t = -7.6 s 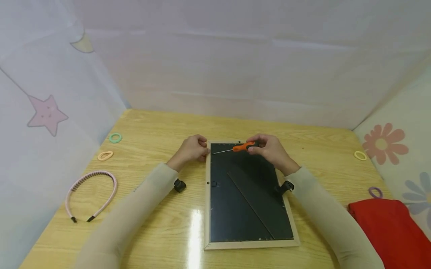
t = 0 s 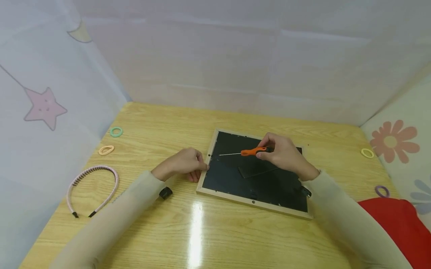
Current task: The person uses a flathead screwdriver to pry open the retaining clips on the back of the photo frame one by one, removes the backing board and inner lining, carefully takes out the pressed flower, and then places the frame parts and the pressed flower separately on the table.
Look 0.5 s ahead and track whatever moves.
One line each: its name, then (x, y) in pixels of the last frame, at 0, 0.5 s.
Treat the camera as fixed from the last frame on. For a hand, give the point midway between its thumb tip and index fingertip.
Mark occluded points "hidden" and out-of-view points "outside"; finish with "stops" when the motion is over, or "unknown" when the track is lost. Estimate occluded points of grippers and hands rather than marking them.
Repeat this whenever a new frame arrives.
left hand: (201, 168) (208, 144)

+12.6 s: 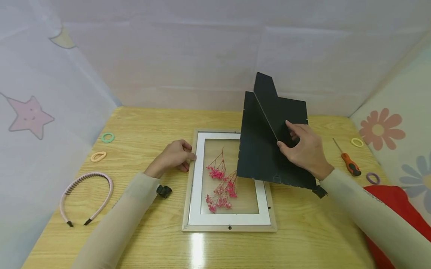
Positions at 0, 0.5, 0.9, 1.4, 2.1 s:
black backing board with stand: (275, 139) (292, 136) (298, 137) (299, 144) (298, 146)
right hand: (277, 132) (295, 130) (300, 131) (299, 136) (299, 140)

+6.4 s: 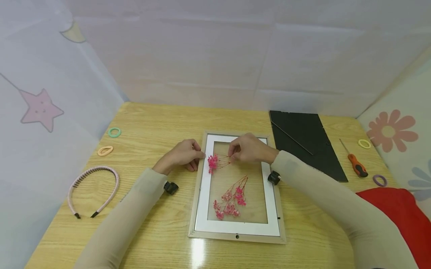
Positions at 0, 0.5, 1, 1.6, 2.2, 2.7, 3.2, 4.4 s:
pink pressed flower sprig: (218, 163) (233, 139) (256, 132) (283, 144) (291, 178) (291, 188) (292, 190) (292, 191)
right hand: (226, 158) (242, 143) (263, 140) (289, 155) (298, 189) (297, 199) (300, 202) (251, 172)

